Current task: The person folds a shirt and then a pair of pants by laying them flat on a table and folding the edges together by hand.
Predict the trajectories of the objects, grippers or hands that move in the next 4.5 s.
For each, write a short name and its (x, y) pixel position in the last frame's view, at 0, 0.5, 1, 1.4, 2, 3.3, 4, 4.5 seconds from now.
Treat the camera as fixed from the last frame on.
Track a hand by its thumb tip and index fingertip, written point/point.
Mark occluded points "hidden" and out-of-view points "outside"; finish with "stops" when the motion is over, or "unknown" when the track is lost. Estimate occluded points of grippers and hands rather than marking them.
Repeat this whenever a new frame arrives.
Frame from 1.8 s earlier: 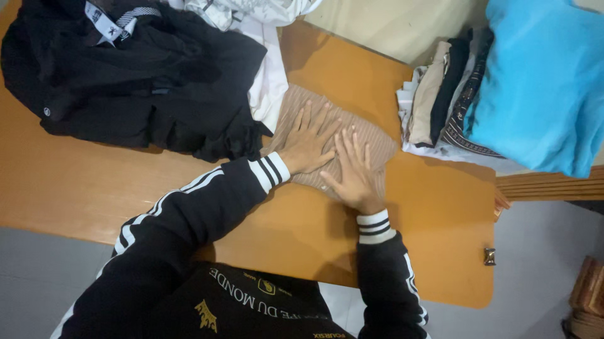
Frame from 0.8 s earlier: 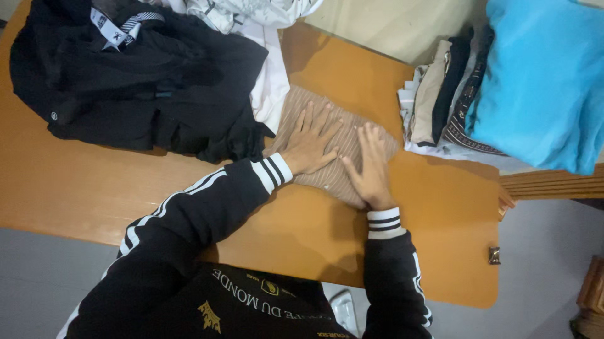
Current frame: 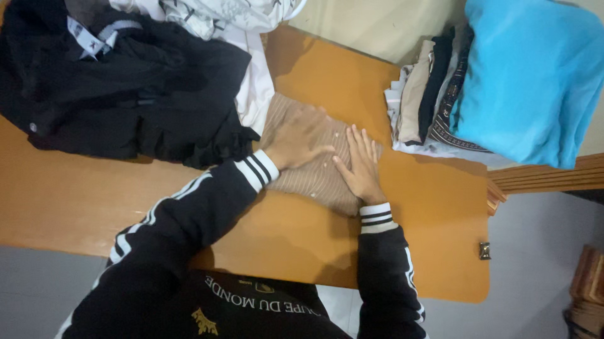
left hand: (331, 150)/(327, 117) (313, 151)/(312, 123) (304, 171)/(304, 136) (312, 171)/(316, 142) (321, 158)/(316, 121) (318, 156)/(314, 122) stops
right hand: (335, 160)/(351, 129) (336, 157)/(351, 129) (335, 156)/(349, 128) (335, 154)/(350, 127) (336, 154)/(349, 127) (320, 170)/(323, 142) (349, 150)/(365, 125) (356, 149)/(370, 126)

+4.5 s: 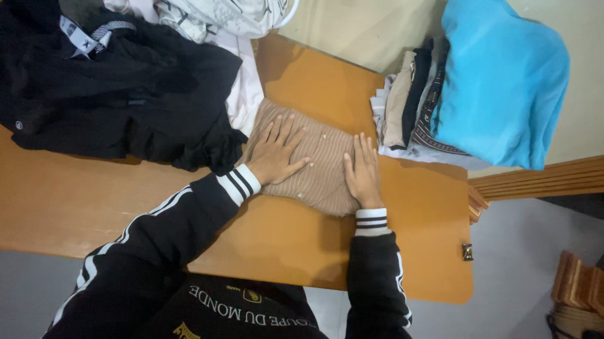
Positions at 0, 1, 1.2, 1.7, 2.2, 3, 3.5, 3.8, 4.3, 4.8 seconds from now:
tan ribbed button shirt: (305, 158) (295, 203) (292, 214) (305, 170) (306, 175) (307, 175) (300, 181) stops
left hand: (306, 161)/(302, 128) (289, 184)/(302, 149) (283, 193)/(296, 153) (291, 150)/(306, 125) (265, 222)/(279, 193) (281, 208)/(279, 195) (303, 197)/(311, 158) (304, 195)/(307, 154) stops
right hand: (344, 154)/(357, 132) (328, 189)/(341, 165) (326, 208)/(333, 183) (359, 178)/(365, 162) (322, 237)/(326, 220) (311, 212)/(320, 210) (305, 177)/(314, 146) (347, 165)/(360, 143) (335, 158)/(341, 136) (323, 165)/(334, 141)

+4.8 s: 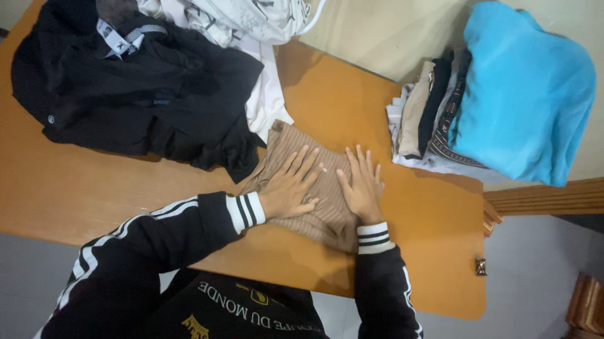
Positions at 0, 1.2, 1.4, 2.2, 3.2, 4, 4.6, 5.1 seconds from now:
left hand: (318, 202)/(320, 163) (291, 199)/(295, 160) (287, 197)/(287, 159) (288, 198)/(288, 159) (287, 194)/(288, 161) (314, 157)/(310, 127) (304, 194)/(308, 153) (290, 207)/(301, 170)
right hand: (337, 172)/(349, 148) (340, 173)/(349, 152) (340, 172)/(353, 149) (331, 187)/(340, 156) (351, 172)/(354, 151) (340, 182)/(346, 155) (342, 180)/(347, 156) (318, 210)/(317, 176)

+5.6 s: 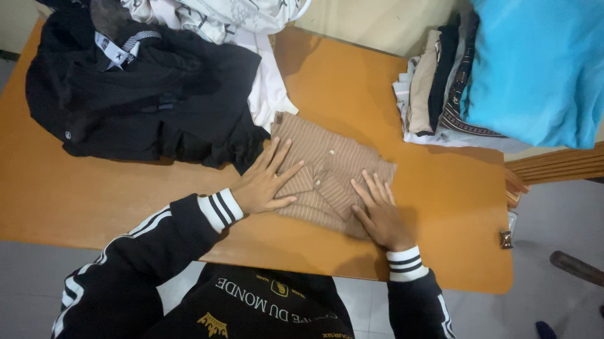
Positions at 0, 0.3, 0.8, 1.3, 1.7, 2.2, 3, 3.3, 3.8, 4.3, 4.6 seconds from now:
tan ribbed button shirt: (324, 175) (324, 175) (330, 182) (385, 201) (438, 211) (447, 208) (441, 222) stops
black polo shirt: (159, 83) (159, 83) (159, 83) (159, 83) (159, 83) (159, 83) (159, 83) (159, 83) (173, 93) (156, 90) (161, 99)
left hand: (294, 200)/(301, 161) (304, 209)/(313, 169) (312, 207)/(325, 165) (368, 225)/(379, 185) (417, 240)/(428, 198) (430, 239)/(443, 198) (303, 185)/(310, 161) (254, 141)/(252, 124) (185, 112)/(136, 78) (191, 113)/(179, 116) (221, 140)/(216, 139)
right hand: (354, 206)/(353, 181) (358, 196)/(368, 172) (340, 195)/(354, 164) (390, 197)/(406, 173) (445, 208)/(464, 183) (458, 203)/(476, 181) (327, 169)/(329, 150) (303, 157)/(302, 140) (299, 159)/(299, 144) stops

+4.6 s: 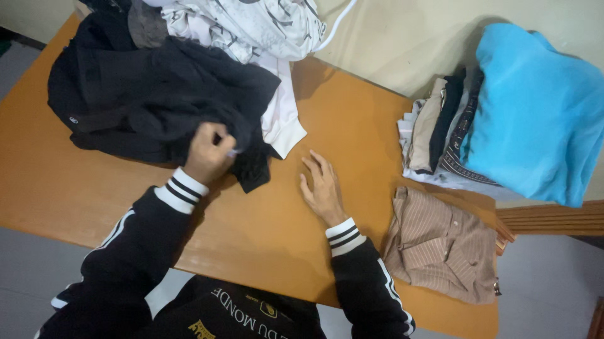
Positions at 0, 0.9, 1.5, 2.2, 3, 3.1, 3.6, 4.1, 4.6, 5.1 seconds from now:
black polo shirt: (184, 99) (264, 125) (269, 129) (270, 131) (292, 123) (295, 123) (323, 152) (267, 128) (317, 264) (313, 165)
left hand: (232, 146)/(228, 144) (297, 191)/(309, 164) (308, 211)/(309, 202) (325, 187)/(320, 173) (355, 121)/(345, 123) (357, 117)/(341, 112) (295, 112)/(311, 101) (291, 138)/(296, 129) (303, 228)/(325, 207) (317, 160)/(325, 141)
right hand: (302, 176)/(306, 160) (378, 176)/(381, 168) (376, 171)/(414, 170) (366, 186)/(369, 180) (436, 172)/(467, 162) (456, 178)/(491, 161) (456, 207)/(455, 162) (331, 201)/(349, 172) (406, 259)/(387, 225) (346, 165)/(354, 149)

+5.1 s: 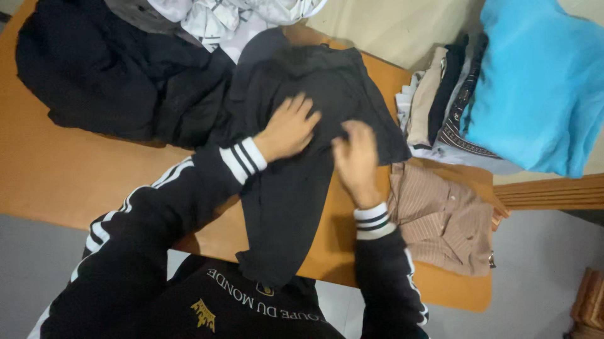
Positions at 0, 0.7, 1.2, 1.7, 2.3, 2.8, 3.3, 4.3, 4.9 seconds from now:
black polo shirt: (304, 141) (296, 193) (296, 215) (332, 120) (322, 148) (323, 150) (328, 149) (329, 146) (319, 160)
left hand: (308, 136)/(316, 115) (299, 239)/(301, 230) (285, 161)/(296, 140) unknown
right hand: (339, 140)/(346, 123) (335, 217)/(335, 204) (348, 189)/(355, 169) (417, 110)/(451, 73) (338, 152)/(355, 130) (369, 167)/(375, 143) (314, 226)/(317, 204) (331, 249)/(328, 223) (358, 306)/(354, 284)

